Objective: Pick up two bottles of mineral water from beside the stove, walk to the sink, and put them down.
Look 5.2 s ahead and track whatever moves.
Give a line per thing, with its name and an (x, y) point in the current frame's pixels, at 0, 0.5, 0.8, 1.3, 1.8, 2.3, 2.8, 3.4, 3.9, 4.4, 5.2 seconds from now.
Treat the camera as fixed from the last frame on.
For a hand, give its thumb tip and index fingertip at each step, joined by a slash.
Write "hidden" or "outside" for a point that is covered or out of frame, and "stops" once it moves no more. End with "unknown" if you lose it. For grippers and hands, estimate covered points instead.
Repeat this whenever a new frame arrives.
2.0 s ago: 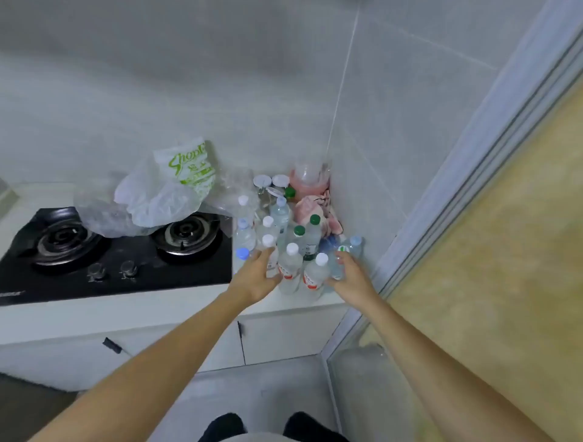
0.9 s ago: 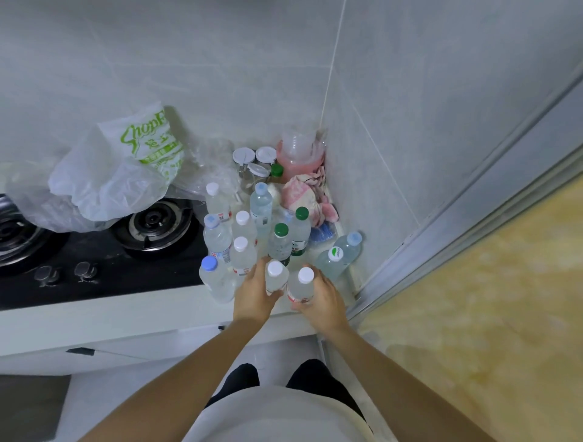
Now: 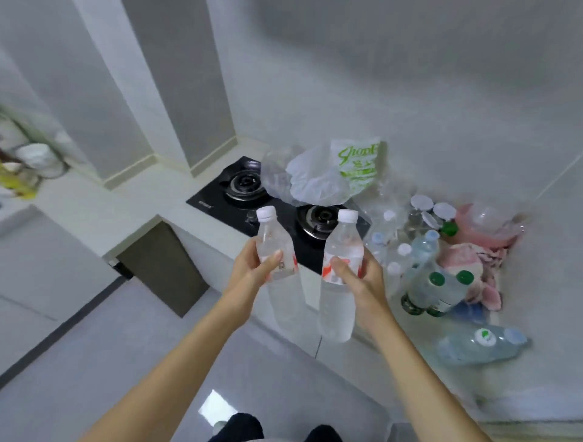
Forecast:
white-capped water bottle with red and white label: (280, 272) (22, 291) outside outside outside outside outside outside outside outside outside
white-capped water bottle with red and white label: (341, 276) (51, 268) outside outside outside outside outside outside outside outside outside
left hand: (282, 251)/(277, 239) outside outside outside outside outside outside outside outside outside outside
right hand: (330, 261)/(336, 246) (8, 245)/(46, 231) outside outside outside outside outside outside outside outside outside

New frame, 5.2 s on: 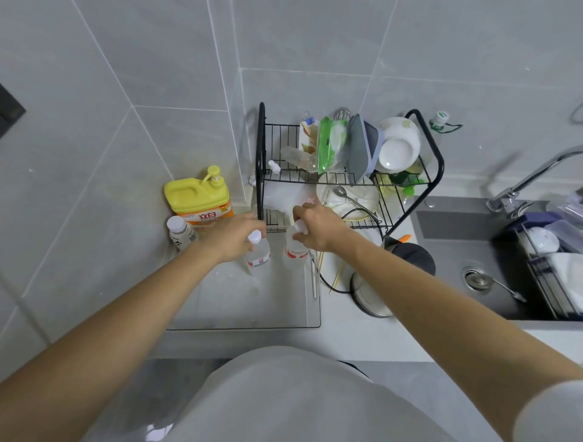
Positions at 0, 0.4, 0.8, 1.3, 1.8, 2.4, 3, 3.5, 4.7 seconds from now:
white-capped water bottle with red and white label: (258, 254) (258, 253) (257, 253) (257, 254) (255, 255) (255, 256) (262, 250) (275, 243) (276, 247)
left hand: (251, 248)/(261, 238) (254, 246)/(260, 237) (253, 246)/(259, 238) (253, 245)/(257, 237) (252, 246)/(258, 238) (253, 247)/(258, 238) (264, 240)/(262, 232) (287, 231)/(275, 222) (286, 243)/(274, 226)

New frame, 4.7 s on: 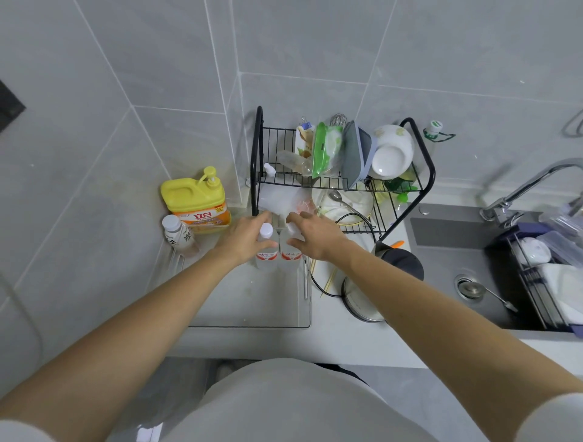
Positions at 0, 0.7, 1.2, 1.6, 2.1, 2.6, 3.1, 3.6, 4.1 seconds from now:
left hand: (278, 246)/(267, 229) (405, 236)/(407, 195) outside unknown
right hand: (289, 240)/(292, 222) (411, 248)/(438, 225) outside unknown

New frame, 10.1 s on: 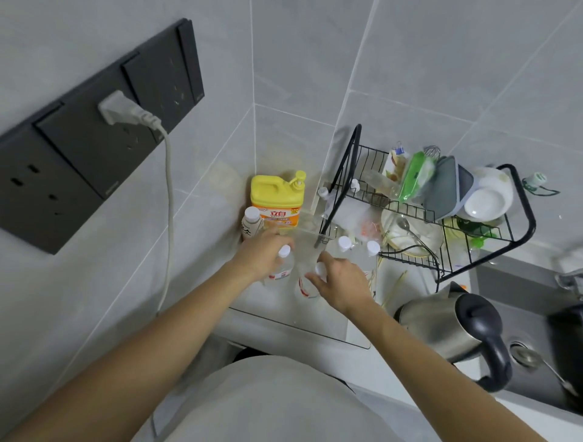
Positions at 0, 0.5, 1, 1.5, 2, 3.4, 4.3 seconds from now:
white-capped water bottle with red and white label: (279, 265) (282, 260) (290, 243) (291, 245) (292, 244) (339, 278) hidden
white-capped water bottle with red and white label: (311, 282) (311, 251) (313, 248) (314, 249) (315, 248) (360, 286) hidden
left hand: (279, 257)/(289, 249) (281, 250)/(279, 246) (298, 229)/(287, 220) (292, 235)/(293, 227) (292, 234)/(292, 224) (498, 372)/(514, 323) unknown
right hand: (306, 271)/(322, 265) (309, 241)/(310, 229) (315, 240)/(315, 228) (313, 243)/(315, 230) (314, 246)/(316, 231) (549, 424)/(579, 401) unknown

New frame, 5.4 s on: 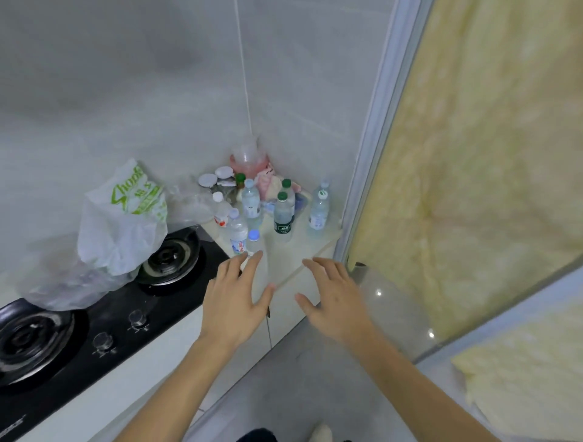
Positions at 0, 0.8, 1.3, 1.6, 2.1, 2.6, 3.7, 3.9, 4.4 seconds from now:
green-capped water bottle with green label: (282, 216) (285, 208) (285, 209) (285, 195) (263, 205) outside hidden hidden hidden
pale blue water bottle with white and green cap: (318, 213) (320, 209) (319, 215) (317, 193) (289, 180) outside hidden hidden hidden
left hand: (273, 283)/(259, 252) (293, 210)/(280, 201) (294, 216)/(284, 207) (295, 201)/(282, 190) (266, 187)/(247, 188) outside unknown
right hand: (298, 291)/(307, 259) (320, 209)/(328, 195) (312, 217)/(321, 205) (311, 191)/(315, 180) (294, 157)/(277, 154) outside unknown

